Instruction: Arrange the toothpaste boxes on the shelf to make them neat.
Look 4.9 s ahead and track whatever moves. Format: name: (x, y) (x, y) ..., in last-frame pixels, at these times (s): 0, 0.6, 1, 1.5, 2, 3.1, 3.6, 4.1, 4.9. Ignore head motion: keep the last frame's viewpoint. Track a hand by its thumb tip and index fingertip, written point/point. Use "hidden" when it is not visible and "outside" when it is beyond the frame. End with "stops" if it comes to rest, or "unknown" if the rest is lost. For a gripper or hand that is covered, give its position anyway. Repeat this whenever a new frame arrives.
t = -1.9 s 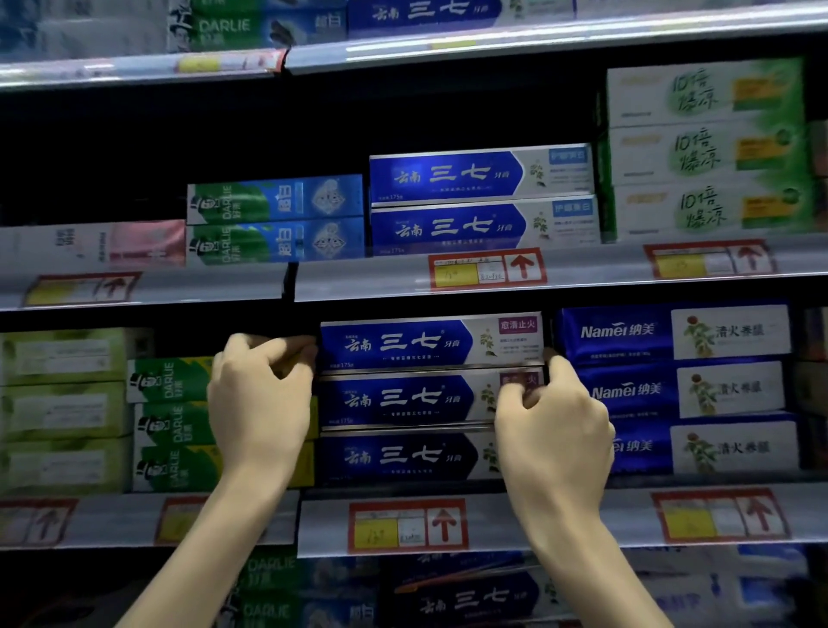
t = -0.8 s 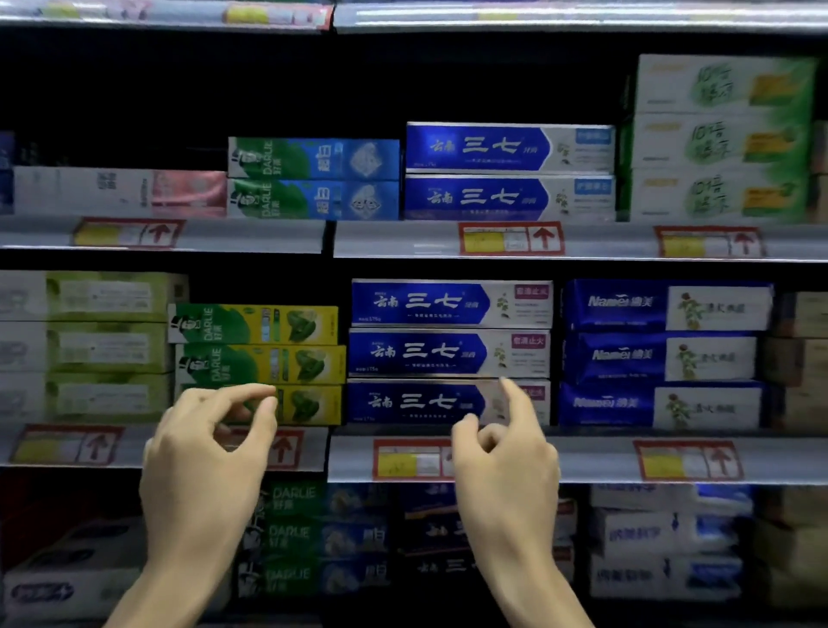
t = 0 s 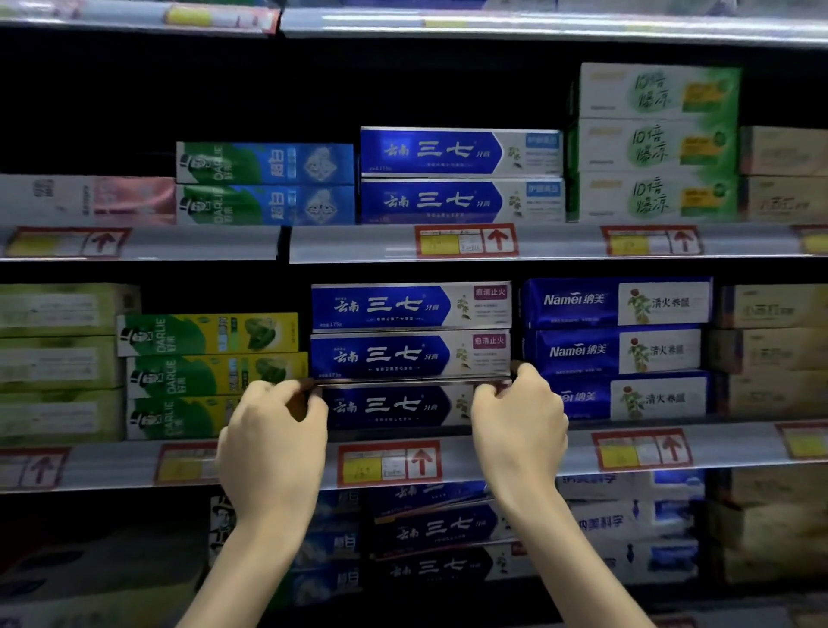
yellow and green Darlie toothpaste box: (208, 333) (208, 333) (208, 333) (208, 333) (207, 334) (230, 333) stops
left hand: (309, 389)/(306, 390) (307, 380)/(302, 383) (248, 396)/(247, 395) (106, 373)/(92, 350) (97, 353)/(90, 331) (109, 399)/(110, 389) (120, 414)/(110, 405) (128, 416)/(117, 403) (519, 381)/(499, 371)
right hand: (498, 388)/(496, 390) (507, 387)/(503, 369) (421, 386)/(444, 350) (271, 398)/(308, 355) (267, 392)/(302, 342) (288, 432)/(309, 399) (301, 413)/(304, 435) (302, 412)/(305, 431) (646, 368)/(651, 360)

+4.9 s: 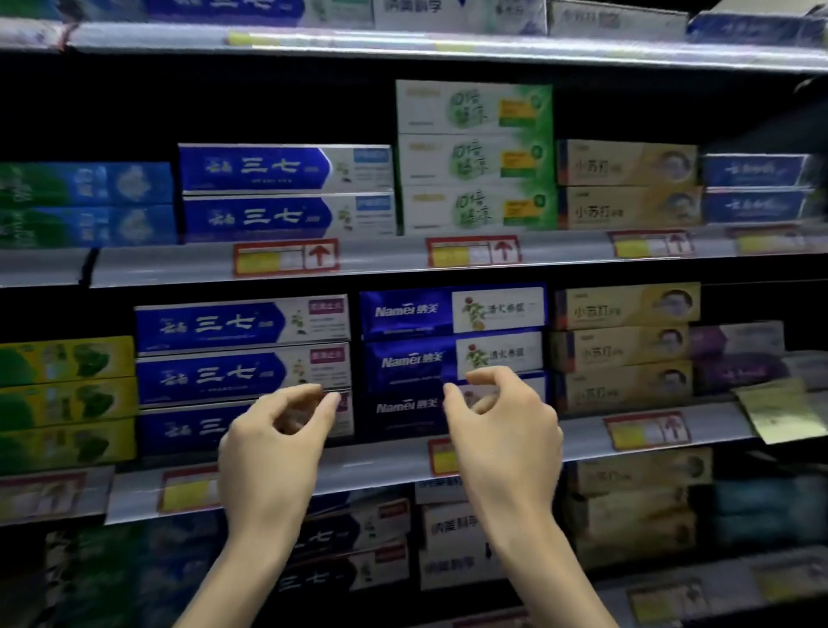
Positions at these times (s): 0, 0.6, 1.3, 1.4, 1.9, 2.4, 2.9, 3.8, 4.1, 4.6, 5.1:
left hand: (337, 395)/(324, 387) (387, 383)/(366, 389) (369, 385)/(374, 403) (372, 384)/(376, 402) (370, 382)/(367, 379) (365, 369)/(360, 369) (365, 339)/(362, 340) (365, 344)/(365, 339) (365, 352)/(375, 369) (361, 340)/(359, 335) (361, 342)/(355, 335)
right hand: (450, 377)/(464, 368) (537, 379)/(562, 355) (550, 374)/(545, 374) (551, 373)/(541, 379) (554, 375)/(544, 378) (555, 362)/(549, 359) (537, 328)/(536, 320) (556, 327)/(550, 328) (555, 326)/(540, 333) (553, 326)/(540, 339) (554, 331)/(545, 338)

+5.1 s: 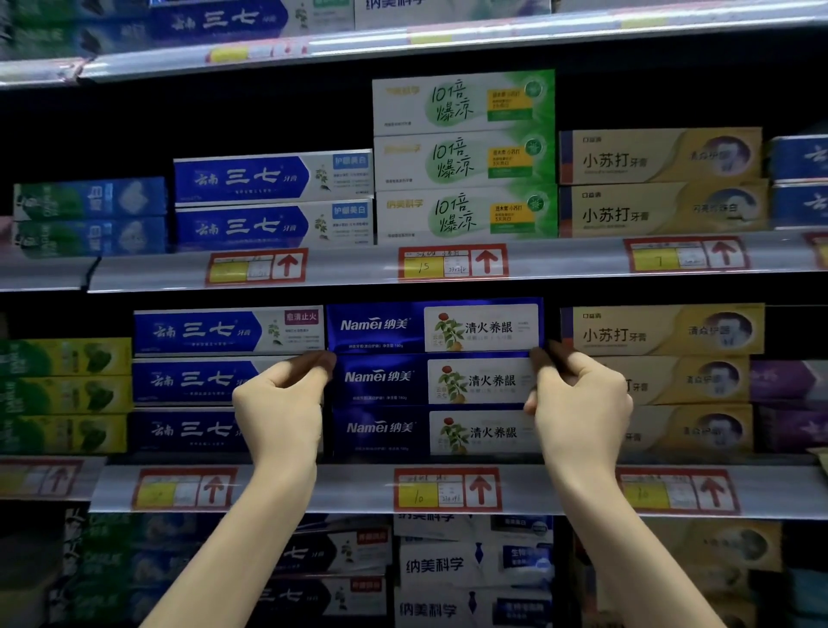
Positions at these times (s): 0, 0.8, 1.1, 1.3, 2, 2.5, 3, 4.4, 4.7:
beige baking soda toothpaste box: (662, 330) (662, 330) (662, 330) (662, 330) (662, 330) (662, 330) (662, 330) (635, 328) (632, 328)
left hand: (329, 356)/(324, 348) (328, 373)/(332, 373) (333, 404)/(333, 400) (333, 399)/(334, 421) (500, 411)/(492, 403) (563, 398)/(556, 393) (561, 395)/(557, 402) (562, 354)/(559, 358) (576, 353)/(562, 352)
right hand: (548, 357)/(531, 365) (550, 372)/(538, 349) (543, 405)/(546, 382) (550, 414)/(539, 401) (737, 382)/(726, 360) (761, 415)/(756, 409) (764, 411)/(754, 402) (761, 355)/(749, 348) (753, 345)/(748, 339)

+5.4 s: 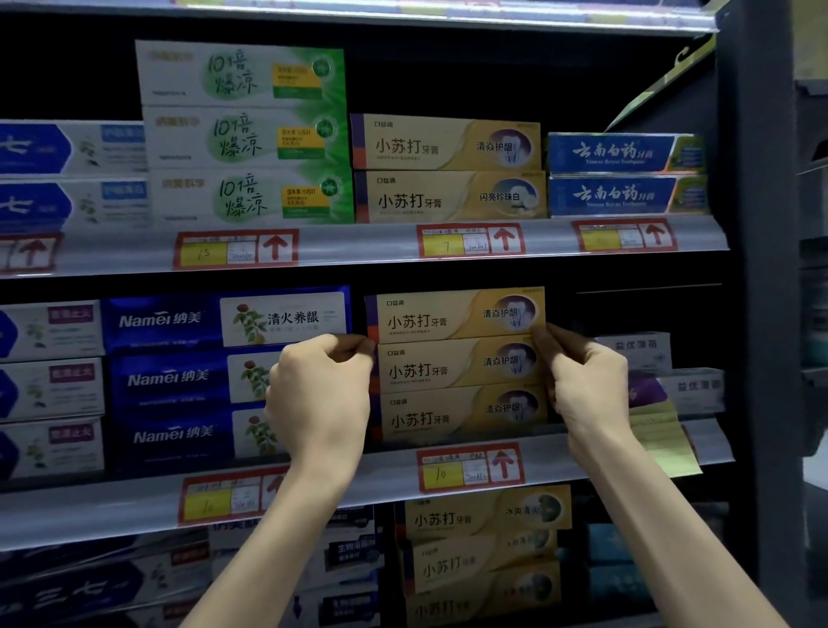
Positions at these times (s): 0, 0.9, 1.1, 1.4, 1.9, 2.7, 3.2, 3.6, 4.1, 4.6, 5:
beige baking soda toothpaste box: (457, 313) (482, 308) (482, 308) (482, 308) hidden hidden hidden hidden hidden hidden hidden
left hand: (361, 340)/(364, 342) (56, 403)/(98, 396) outside outside outside outside outside outside outside outside outside
right hand: (546, 332)/(543, 321) (340, 393)/(366, 369) (91, 476)/(142, 440) outside outside outside outside outside outside outside outside

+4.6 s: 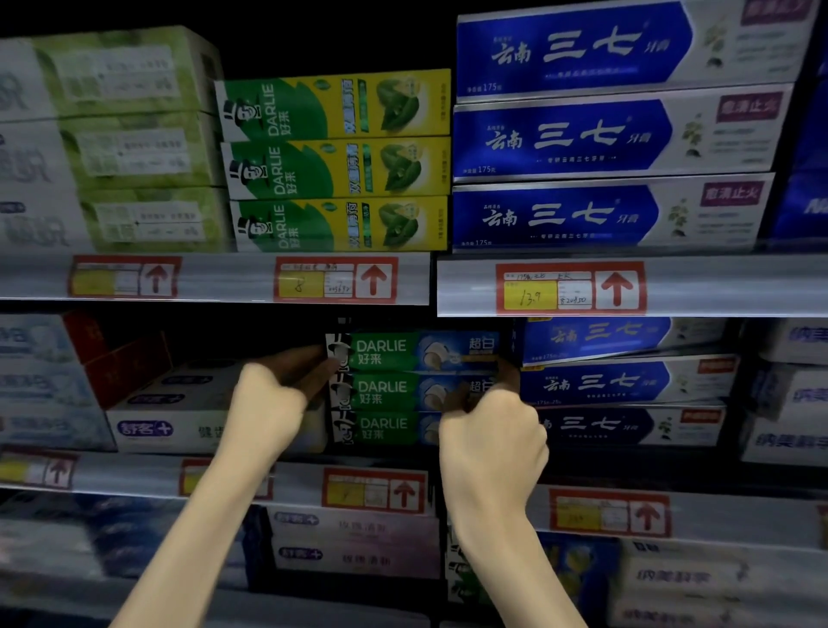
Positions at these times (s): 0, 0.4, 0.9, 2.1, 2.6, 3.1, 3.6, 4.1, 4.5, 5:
green and blue Darlie toothpaste box: (413, 350) (411, 352) (387, 352) stops
left hand: (334, 365)/(324, 345) (335, 376)/(321, 360) (340, 392)/(305, 372) (530, 402)/(504, 397) (525, 394)/(498, 403) (511, 404)/(501, 402) (508, 403)/(495, 404) (507, 393)/(508, 385) (501, 379)/(487, 375) (491, 383)/(485, 389)
right hand: (467, 395)/(505, 361) (472, 430)/(487, 422) (478, 441)/(515, 401) (704, 449)/(739, 382) (723, 449)/(733, 392) (713, 438)/(735, 398) (718, 446)/(730, 423) (713, 398)/(740, 378) (683, 343)/(712, 324) (706, 381)/(757, 323)

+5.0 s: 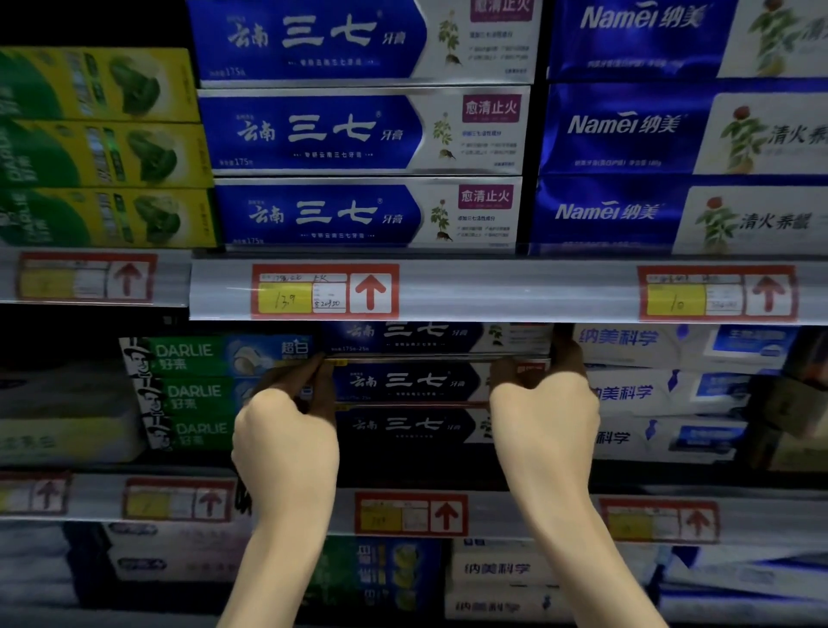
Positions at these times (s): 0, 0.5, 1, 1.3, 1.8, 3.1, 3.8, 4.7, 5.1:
white Namei toothpaste box: (666, 391) (666, 391) (666, 391) (666, 391) (666, 391) (666, 391) (665, 390) (645, 387) (644, 387)
left hand: (313, 385)/(311, 391) (320, 366)/(309, 358) (324, 357)/(307, 357) (312, 376)/(293, 361) (329, 368)/(319, 351) (404, 404)/(391, 402) (604, 410)/(564, 398) (570, 415)/(557, 403) (561, 420)/(553, 407)
right hand: (504, 382)/(559, 324) (524, 379)/(547, 360) (543, 414)/(538, 410) (543, 404)/(550, 412) (540, 405)/(539, 399) (589, 406)/(601, 384) (736, 463)/(775, 474) (747, 449)/(743, 449) (746, 457)/(749, 474)

